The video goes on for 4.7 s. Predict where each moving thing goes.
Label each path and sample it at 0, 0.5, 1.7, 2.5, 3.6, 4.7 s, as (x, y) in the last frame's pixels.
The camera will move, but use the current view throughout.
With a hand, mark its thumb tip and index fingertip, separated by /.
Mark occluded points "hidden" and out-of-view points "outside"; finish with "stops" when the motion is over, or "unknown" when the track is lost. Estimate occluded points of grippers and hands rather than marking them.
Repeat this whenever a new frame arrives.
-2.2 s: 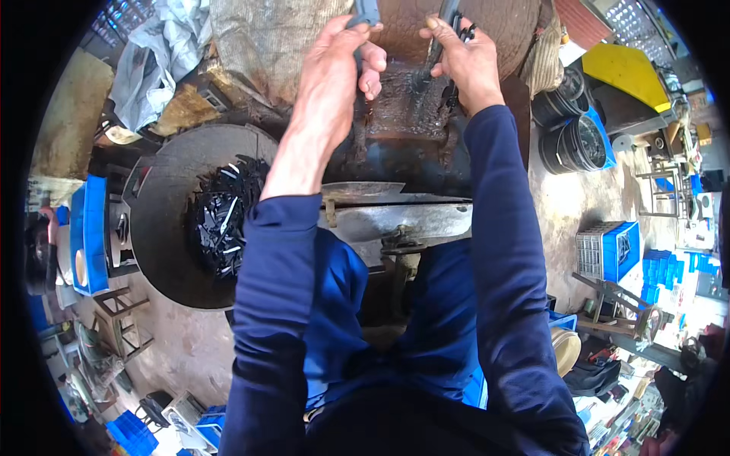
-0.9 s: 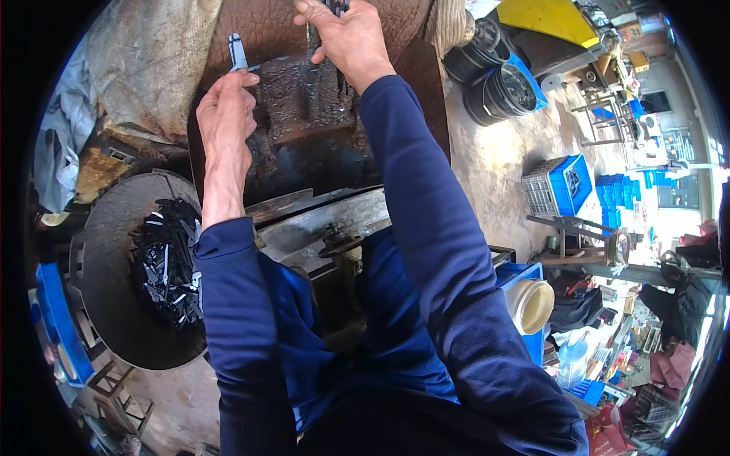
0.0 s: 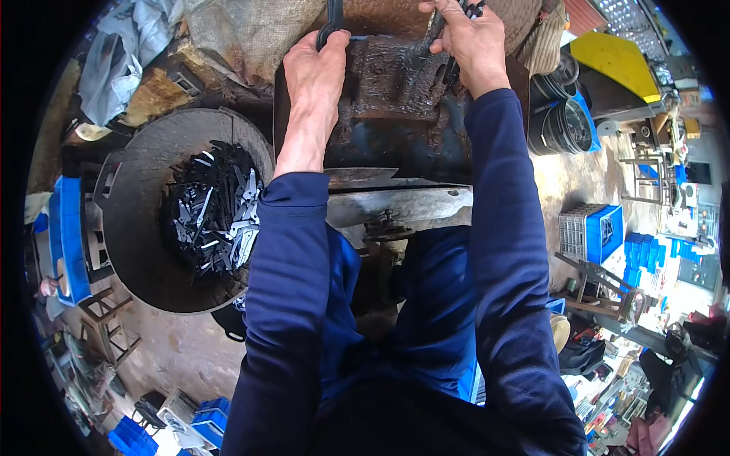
hinged clamp plate with metal lever handle: (420, 55) (419, 53) (419, 193) (416, 194) (416, 194) (425, 170)
bunch of dark metal blades: (459, 48) (457, 48) (442, 229) (464, 146) (485, 151) (476, 203)
dark metal blade blank: hidden hidden (392, 108) (413, 83) (480, 142) hidden
dark metal blade blank: (331, 25) (329, 23) (373, 74) (396, 57) (386, 101) hidden
dark metal blade blank: (334, 25) (332, 23) (378, 77) (405, 60) (381, 101) (353, 43)
left hand: (344, 35)/(348, 46) (347, 38)/(352, 48) (370, 84)/(355, 83) (412, 79)/(412, 91) (369, 107)/(377, 101) (354, 54)/(351, 56)
right hand: outside outside (427, 234)/(418, 214) (459, 88)/(448, 83) (518, 103)/(501, 104) (439, 202)/(440, 178)

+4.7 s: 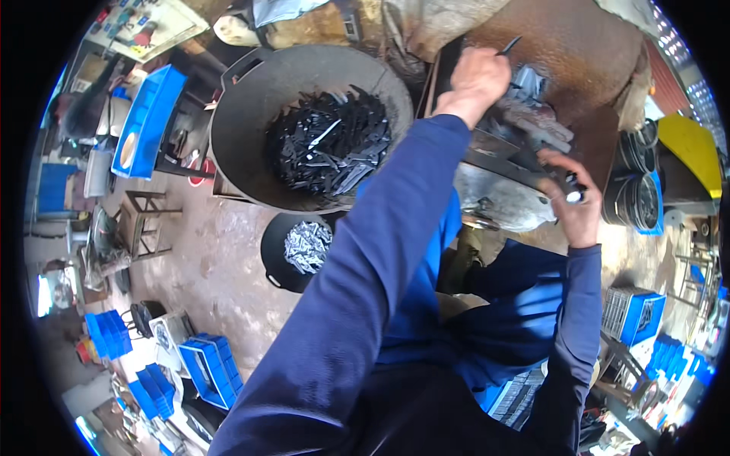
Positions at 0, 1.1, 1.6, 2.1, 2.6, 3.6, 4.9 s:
hinged clamp plate with metal lever handle: (536, 157) (554, 78) (551, 79) stops
bunch of dark metal blades: (570, 188) (572, 90) (575, 93) (576, 95) (574, 90) (574, 91) (571, 85)
dark metal blade blank: (502, 51) (517, 42) (325, 118) (303, 110) (312, 151) (297, 150) (406, 68)
dark metal blade blank: hidden hidden hidden hidden hidden (300, 152) (409, 69)
left hand: (502, 59)/(496, 61) (516, 53)/(510, 56) (334, 124)/(324, 121) (314, 122)/(310, 118) (314, 161)/(311, 146) (303, 160)/(301, 154) (397, 82)/(409, 82)
right hand: (543, 181)/(550, 161) (569, 40)/(566, 41) (571, 43)/(568, 40) (571, 43)/(566, 41) (568, 41)/(564, 39) (568, 37)/(571, 39) (565, 38)/(564, 44)

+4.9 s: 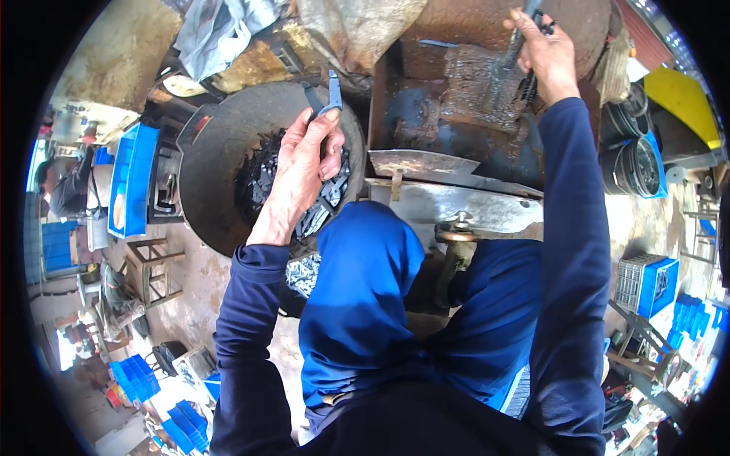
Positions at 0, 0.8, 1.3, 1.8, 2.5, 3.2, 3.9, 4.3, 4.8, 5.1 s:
hinged clamp plate with metal lever handle: (505, 63) (488, 53) (502, 65) (500, 66) (501, 67) (505, 66) (513, 59) (511, 121) (492, 204) (494, 193)
bunch of dark metal blades: (534, 68) (510, 18) (528, 37) (535, 66) (534, 73) (534, 72) (536, 78) (570, 134) (523, 210) (552, 173)
dark metal blade blank: (332, 103) (458, 31) (433, 36) (442, 34) (445, 36) (443, 35) (459, 23) (463, 35) (465, 90) (465, 94)
dark metal blade blank: (335, 103) (457, 33) (437, 39) (445, 36) (448, 37) (446, 36) (465, 25) (467, 35) (465, 88) (465, 92)
left hand: (326, 122)/(340, 116) (459, 43)/(462, 40) (437, 48)/(432, 50) (445, 42)/(441, 46) (453, 43)/(445, 51) (451, 42)/(444, 48) (465, 37)/(456, 40) (467, 53)/(460, 56) (459, 98)/(448, 90) (460, 104)/(453, 100)
right hand: (516, 14)/(517, 20) (491, 11)/(499, 11) (510, 11)/(511, 20) (514, 13)/(515, 18) (515, 13)/(515, 16) (515, 12)/(516, 17) (521, 20)/(521, 19) (535, 131)/(528, 115) (508, 220)/(497, 202) (545, 125)/(535, 117)

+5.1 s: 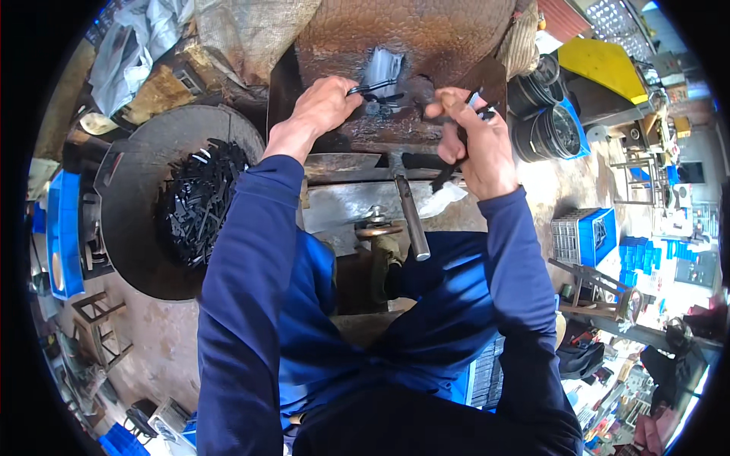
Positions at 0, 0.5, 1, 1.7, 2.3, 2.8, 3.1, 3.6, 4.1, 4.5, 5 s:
hinged clamp plate with metal lever handle: (401, 182) (401, 182) (401, 182) (401, 182) (400, 181) (412, 111) (421, 69) (415, 45) (407, 44) stops
bunch of dark metal blades: (460, 150) (436, 125) (453, 134) (466, 144) (436, 218) (474, 138) (462, 86) (441, 60) (449, 56) (451, 63) (552, 159)
dark metal blade blank: (380, 105) (410, 85) (436, 100) (461, 139) hidden hidden hidden hidden hidden hidden hidden
dark metal blade blank: (365, 89) (393, 62) (360, 86) (373, 91) (340, 43) (340, 43) (340, 43) (340, 43) (340, 43) (340, 43) hidden
dark metal blade blank: (365, 87) (398, 61) (355, 80) (368, 89) (334, 70) (347, 35) (376, 26) (382, 32) (380, 35) (379, 37) (500, 93)
left hand: (360, 99)/(354, 96) (403, 76)/(406, 92) (351, 95)/(354, 102) (360, 96)/(360, 93) (325, 79)/(323, 72) (343, 46)/(340, 46) (377, 38)/(372, 40) (382, 41)/(382, 46) (379, 44)/(390, 49) (388, 40)/(405, 38) (517, 113)/(519, 119)
right hand: (446, 104)/(436, 99) (429, 75)/(421, 76) (465, 79)/(451, 85) (498, 87)/(485, 91) (413, 220)/(408, 198) (433, 137)/(435, 116) (438, 36)/(436, 30) (428, 6)/(425, 5) (453, 4)/(446, 5) (461, 20)/(456, 20) (517, 158)/(526, 130)

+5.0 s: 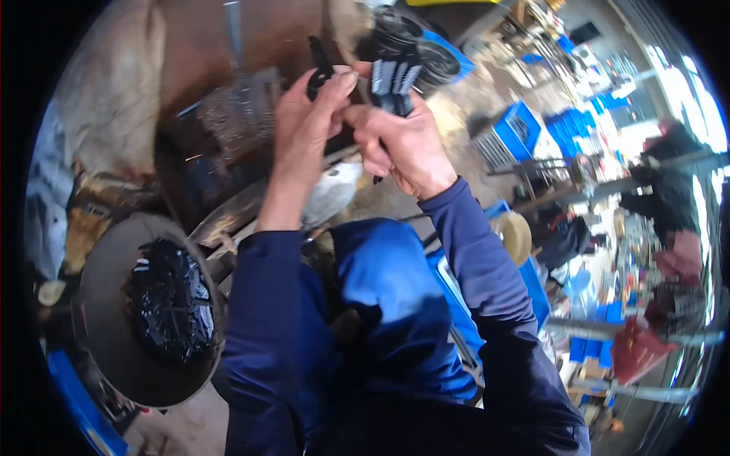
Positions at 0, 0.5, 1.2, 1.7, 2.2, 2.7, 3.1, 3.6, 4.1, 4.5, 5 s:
bunch of dark metal blades: (391, 93) (472, 202) (506, 240) (489, 235) (537, 270) (500, 331) (496, 334) (485, 341) (486, 340) (486, 337) (478, 337)
dark metal blade blank: (321, 71) (477, 171) (470, 184) (471, 186) (466, 188) (454, 190) (450, 193) (449, 195) (457, 154) hidden hidden
left hand: (341, 78)/(350, 80) (499, 187)/(492, 176) (469, 190)/(458, 189) (468, 188)/(459, 185) (461, 190)/(452, 189) (451, 192)/(443, 191) (447, 193)/(441, 193) (446, 195)/(441, 194) (449, 163)/(449, 161) (274, 107)/(272, 94) (245, 123)/(248, 117)
right hand: (357, 113)/(358, 85) (468, 242)/(462, 209) (514, 245)/(515, 247) (490, 243)/(491, 242) (533, 289)/(533, 287) (502, 332)/(495, 336) (499, 332)/(493, 335) (491, 331)/(487, 335) (485, 337)/(491, 329) (492, 329)/(494, 328) (482, 341)/(491, 331)

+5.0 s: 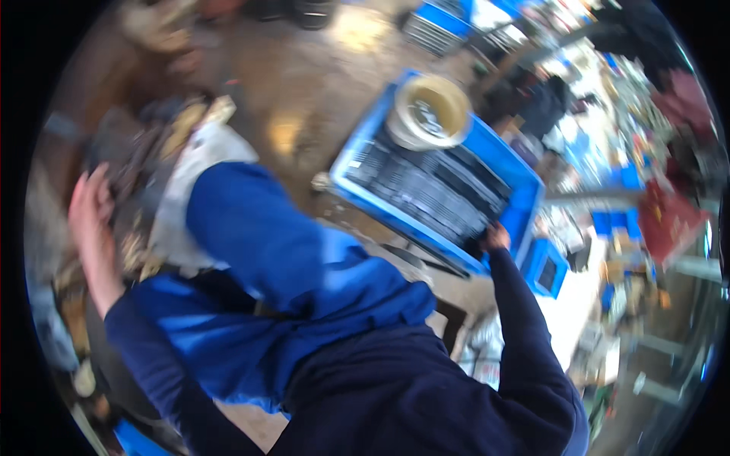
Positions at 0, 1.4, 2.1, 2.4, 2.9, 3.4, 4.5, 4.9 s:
hinged clamp plate with metal lever handle: (89, 139) (91, 120) (99, 111) (102, 107) (96, 114) (102, 148) (150, 187) (150, 187)
dark metal blade blank: hidden (86, 175) (86, 175) (86, 175) (86, 175) hidden (115, 142) (131, 126)
dark metal blade blank: hidden (70, 161) (77, 143) (77, 143) (75, 149) (74, 162) (97, 155) (104, 165)
left hand: (98, 168)/(104, 159) (76, 168)/(83, 162) (83, 156)/(91, 150) (81, 154)/(90, 149) (78, 157)/(85, 150) (77, 168)/(85, 163) (102, 161)/(114, 157) (106, 173)/(116, 170)
right hand: (485, 240)/(493, 226) (76, 106)/(85, 100) (90, 91)/(95, 78) (84, 95)/(91, 91) (74, 108)/(82, 101) (96, 147)/(100, 142) (106, 136)/(108, 136) (113, 124)/(115, 126)

